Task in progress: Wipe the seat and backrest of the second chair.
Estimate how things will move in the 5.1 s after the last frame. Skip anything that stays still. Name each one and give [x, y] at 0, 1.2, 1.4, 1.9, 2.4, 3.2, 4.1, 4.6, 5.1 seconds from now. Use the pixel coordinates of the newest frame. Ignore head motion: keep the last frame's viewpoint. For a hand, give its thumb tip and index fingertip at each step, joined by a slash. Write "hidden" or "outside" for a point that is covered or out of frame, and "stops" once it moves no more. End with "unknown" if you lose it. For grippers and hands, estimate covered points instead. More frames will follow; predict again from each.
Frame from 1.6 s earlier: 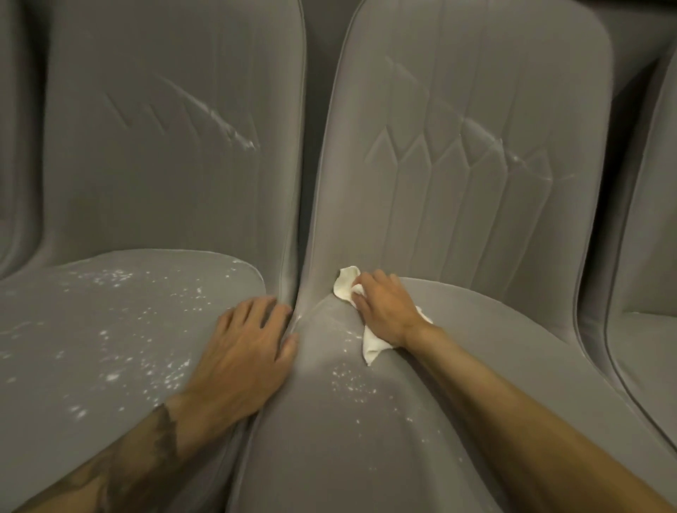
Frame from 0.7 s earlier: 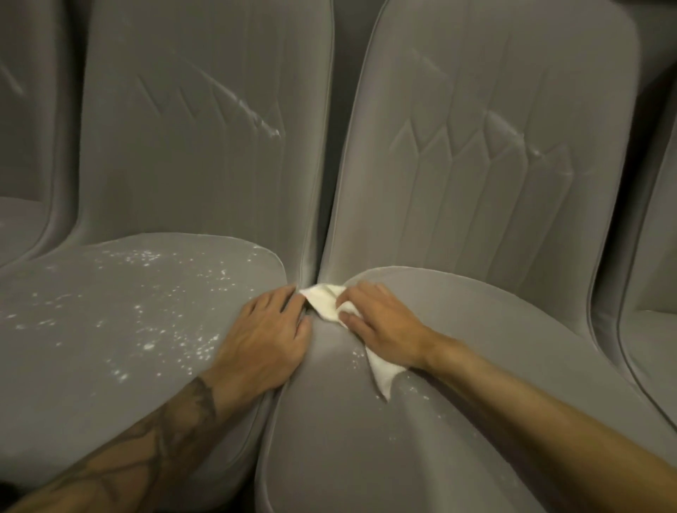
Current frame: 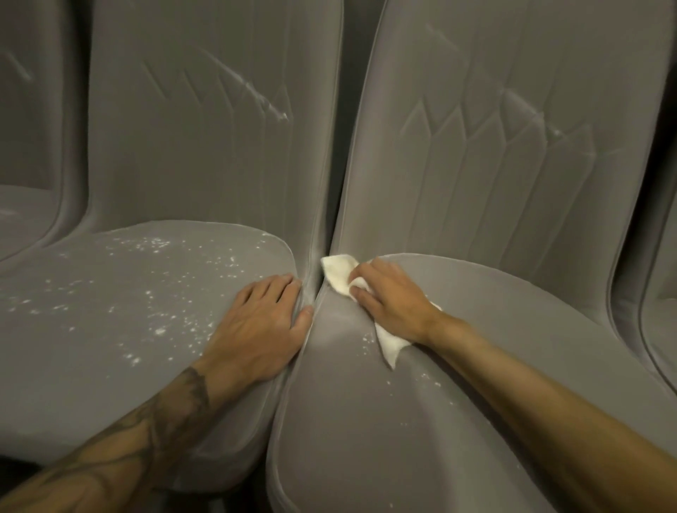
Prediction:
white cleaning cloth: [362, 292] [435, 307] [420, 357] [455, 359] [484, 344] [509, 372] [571, 415] [584, 436] [519, 440]
right hand: [352, 286]/[351, 281] [430, 299]/[429, 293] [411, 351]/[406, 346] [448, 352]/[442, 345] [481, 334]/[479, 328] [508, 363]/[503, 356] [571, 404]/[566, 402] [584, 426]/[582, 422] [516, 431]/[515, 426]

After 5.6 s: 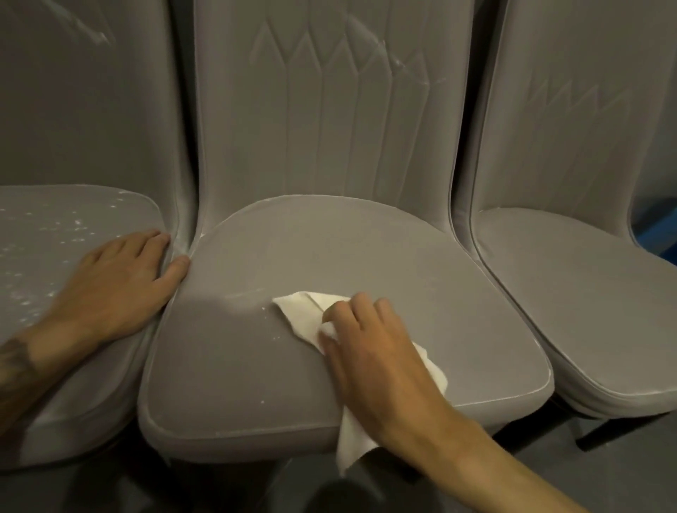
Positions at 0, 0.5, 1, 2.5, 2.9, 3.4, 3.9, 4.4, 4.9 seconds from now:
white cleaning cloth: [328, 336] [302, 298] [263, 274] [208, 248] [205, 275] [197, 321] [174, 347] [203, 274] [190, 287]
left hand: [184, 256]/[165, 236] [184, 256]/[167, 236] [182, 256]/[169, 235] [166, 257]/[166, 239] [164, 262]/[163, 235] [169, 260]/[165, 239] [168, 260]/[166, 236] [170, 262]/[164, 239] [167, 256]/[167, 236]
right hand: [329, 329]/[332, 327] [299, 293]/[304, 292] [259, 268]/[268, 262] [203, 240]/[206, 239] [198, 274]/[196, 270] [186, 316]/[191, 313] [148, 327]/[158, 319] [195, 262]/[201, 259] [172, 281]/[176, 275]

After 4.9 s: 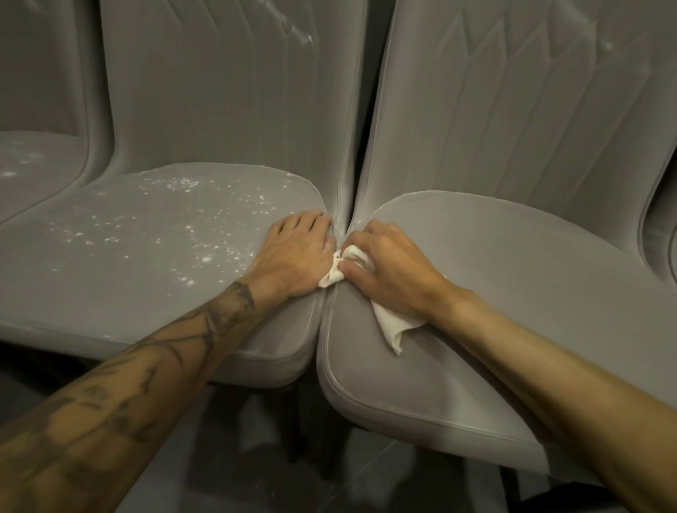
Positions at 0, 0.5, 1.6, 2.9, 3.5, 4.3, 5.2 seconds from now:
white cleaning cloth: [354, 267] [342, 318] [379, 402] [432, 406] [478, 423] [657, 460] outside
left hand: [330, 235]/[327, 217] [329, 234]/[328, 222] [345, 276]/[337, 263] [372, 296]/[356, 281] [359, 295]/[347, 282] [353, 294]/[343, 271] [370, 292]/[352, 276]
right hand: [343, 259]/[343, 253] [329, 306]/[341, 311] [365, 397]/[370, 389] [424, 401]/[432, 405] [476, 426]/[480, 425] [649, 443]/[647, 451] outside

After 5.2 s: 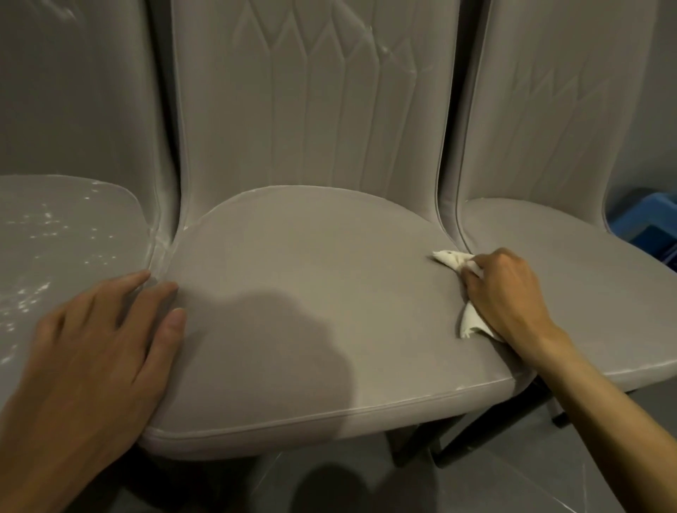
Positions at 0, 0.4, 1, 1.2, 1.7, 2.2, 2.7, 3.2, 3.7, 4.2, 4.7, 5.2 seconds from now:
white cleaning cloth: [473, 286] [470, 283] [427, 257] [382, 223] [349, 206] [326, 200] [299, 201] [257, 206] [261, 209] [261, 202] [238, 212] [193, 254]
left hand: [176, 308]/[169, 293] [179, 307]/[170, 297] [173, 300]/[167, 286] [174, 277]/[169, 268] [168, 247]/[164, 246] [186, 233]/[176, 232] [187, 233]/[177, 231] [190, 233]/[179, 232] [185, 235]/[177, 232] [179, 230]/[178, 225] [148, 236]/[154, 222] [127, 246]/[137, 238]
right hand: [472, 268]/[480, 281] [468, 262]/[474, 277] [434, 231]/[441, 246] [385, 200]/[392, 206] [352, 192]/[353, 197] [328, 185]/[329, 191] [300, 188]/[297, 194] [261, 194]/[246, 192] [268, 200]/[252, 201] [269, 199]/[251, 201] [246, 203]/[237, 207] [204, 251]/[181, 246]

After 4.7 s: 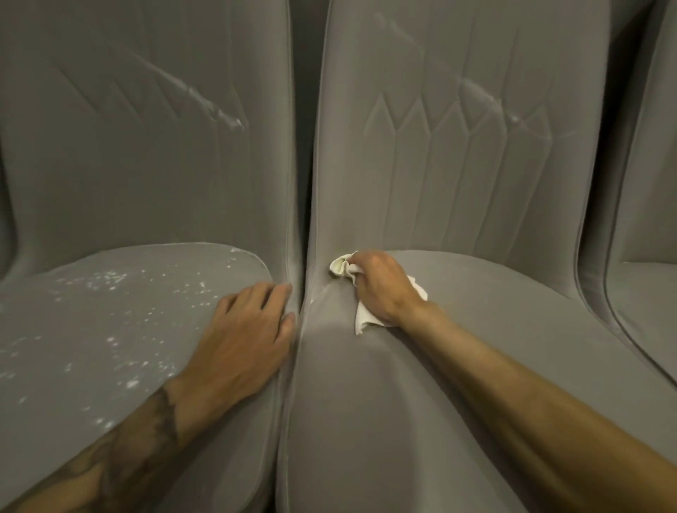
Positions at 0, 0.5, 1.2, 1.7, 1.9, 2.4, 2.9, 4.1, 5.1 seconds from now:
white cleaning cloth: [358, 283] [324, 332] [316, 373] [322, 306] [313, 355] [303, 422] outside [561, 22] [541, 48]
left hand: [288, 314]/[287, 295] [268, 320]/[272, 309] [269, 325]/[277, 302] [268, 322]/[276, 308] [267, 324]/[276, 305] [266, 327]/[275, 304] [271, 313]/[277, 300] [368, 117]/[349, 67] [362, 120]/[350, 66]
right hand: [366, 275]/[357, 278] [334, 330]/[313, 323] [323, 373]/[294, 367] [331, 299]/[307, 293] [324, 358]/[291, 352] [322, 431]/[281, 422] outside [559, 23]/[571, 2] [534, 48]/[542, 32]

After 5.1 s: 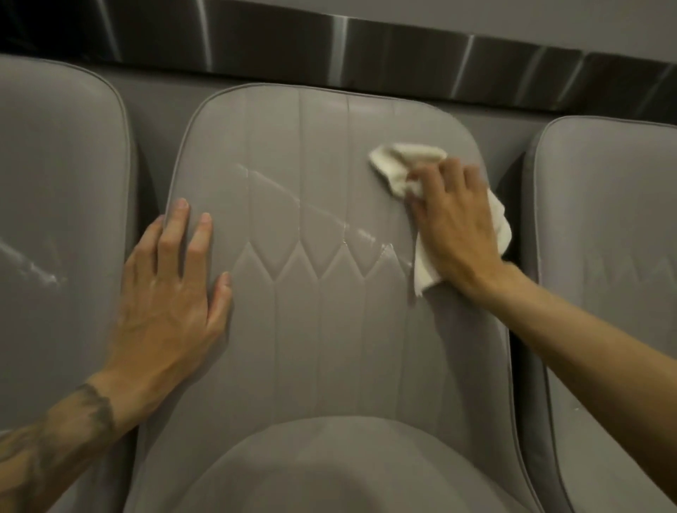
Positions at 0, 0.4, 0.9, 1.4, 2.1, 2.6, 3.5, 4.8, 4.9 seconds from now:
white cleaning cloth: [421, 195] [416, 212] [407, 222] [393, 248] [411, 152] [410, 266] [380, 266] [327, 296] [336, 227]
right hand: [414, 195]/[419, 180] [410, 212]/[416, 199] [405, 224]/[408, 208] [394, 253]/[391, 235] [404, 143]/[415, 125] [414, 266]/[409, 251] [380, 269]/[373, 254] [320, 292]/[320, 280] [328, 223]/[328, 211]

